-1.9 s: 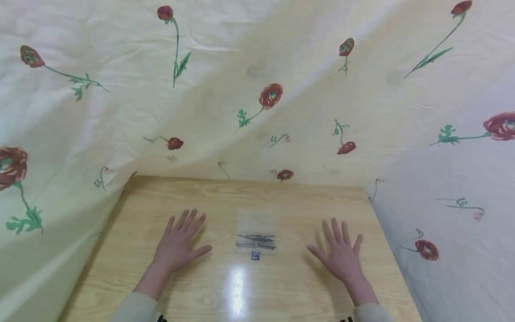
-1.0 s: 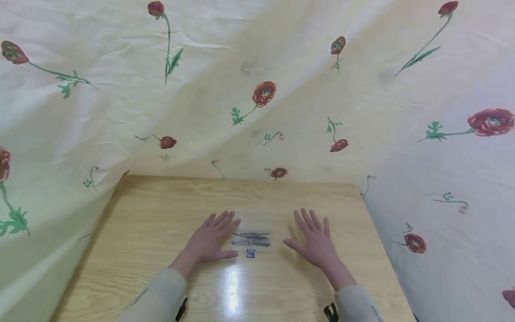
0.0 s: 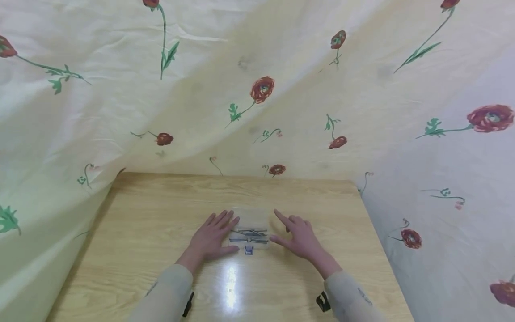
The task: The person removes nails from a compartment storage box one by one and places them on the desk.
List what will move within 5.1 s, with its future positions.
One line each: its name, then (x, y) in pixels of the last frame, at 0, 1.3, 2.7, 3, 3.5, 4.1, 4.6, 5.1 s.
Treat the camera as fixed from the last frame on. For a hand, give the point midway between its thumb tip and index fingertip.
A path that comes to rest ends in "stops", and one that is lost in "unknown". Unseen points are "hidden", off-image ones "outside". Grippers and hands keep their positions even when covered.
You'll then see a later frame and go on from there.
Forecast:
right hand: (281, 224) (268, 230) (261, 232) (262, 231) (261, 232) (261, 231) (258, 234) (257, 234)

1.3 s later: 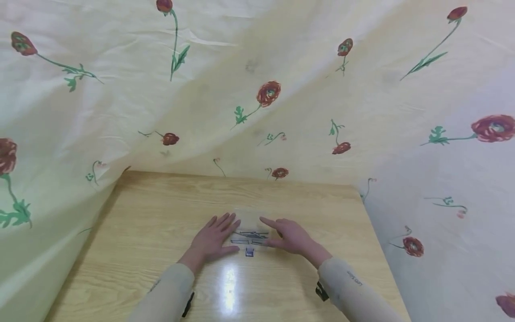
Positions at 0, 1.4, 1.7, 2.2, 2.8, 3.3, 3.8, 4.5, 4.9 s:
right hand: (270, 232) (264, 234) (264, 233) (263, 234) (263, 233) (260, 235) stops

